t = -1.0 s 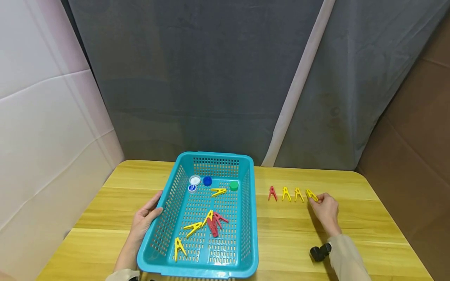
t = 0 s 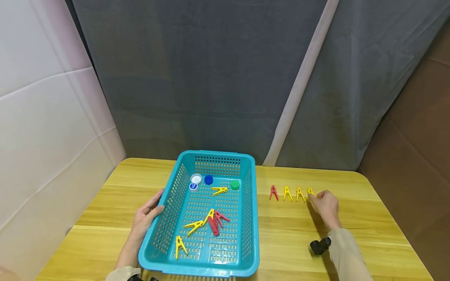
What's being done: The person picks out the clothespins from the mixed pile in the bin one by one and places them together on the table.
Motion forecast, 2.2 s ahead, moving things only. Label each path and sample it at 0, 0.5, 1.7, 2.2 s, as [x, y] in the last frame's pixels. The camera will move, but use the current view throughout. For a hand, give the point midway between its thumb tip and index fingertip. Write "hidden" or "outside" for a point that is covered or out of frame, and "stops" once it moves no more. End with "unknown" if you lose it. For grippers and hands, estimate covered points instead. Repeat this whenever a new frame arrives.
right hand: [303, 196] [289, 181] [230, 168] [215, 172]

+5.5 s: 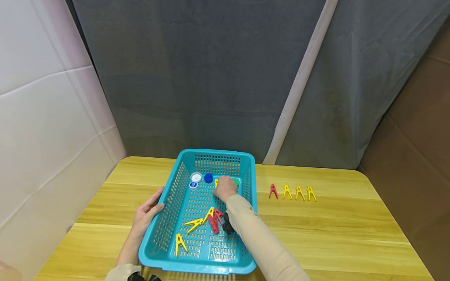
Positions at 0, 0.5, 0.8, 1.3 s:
yellow clothespin: [217, 183] [216, 173] [215, 169] [219, 164]
right hand: [207, 189] [206, 180] [208, 175] [211, 171]

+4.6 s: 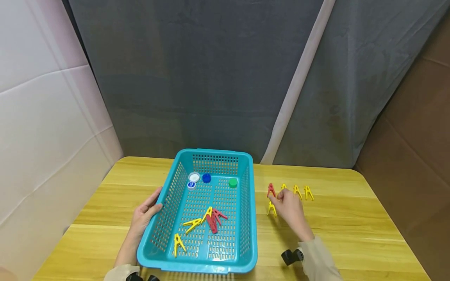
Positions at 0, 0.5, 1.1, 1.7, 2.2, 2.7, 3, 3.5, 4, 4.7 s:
right hand: [263, 199] [246, 178] [216, 176] [198, 185] [188, 197] [190, 207] [194, 209] stops

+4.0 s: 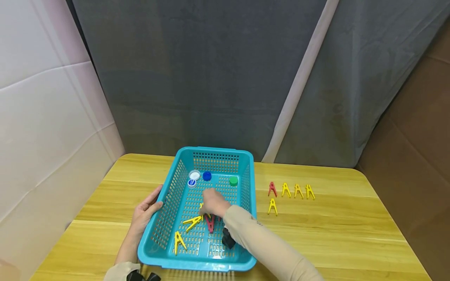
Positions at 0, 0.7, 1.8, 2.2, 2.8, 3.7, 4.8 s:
yellow clothespin: [205, 210] [202, 207] [222, 180] [239, 174] [268, 179] [287, 195] [287, 203]
right hand: [193, 211] [194, 210] [216, 186] [232, 181] [258, 184] [279, 203] [278, 206]

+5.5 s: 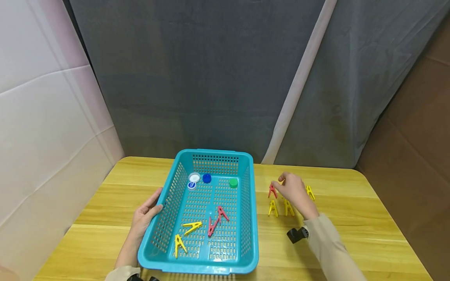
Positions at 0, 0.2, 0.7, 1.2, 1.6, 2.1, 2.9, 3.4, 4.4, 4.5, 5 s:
yellow clothespin: [193, 226] [193, 226] [193, 226] [193, 226] [193, 226] [193, 226] [189, 227] [191, 221] [191, 229] [188, 227] [187, 218]
right hand: [265, 182] [257, 176] [226, 172] [205, 183] [189, 195] [178, 210] [179, 226] [178, 217] [184, 223] [185, 221] [185, 217]

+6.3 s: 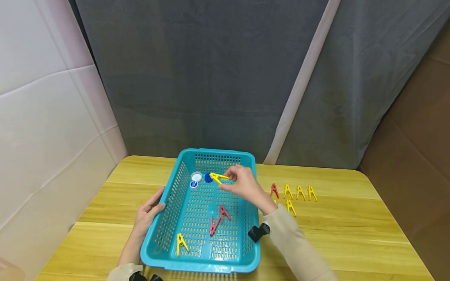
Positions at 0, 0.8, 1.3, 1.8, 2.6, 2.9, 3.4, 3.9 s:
yellow clothespin: hidden [266, 175] [288, 183] [301, 193] [306, 207] stops

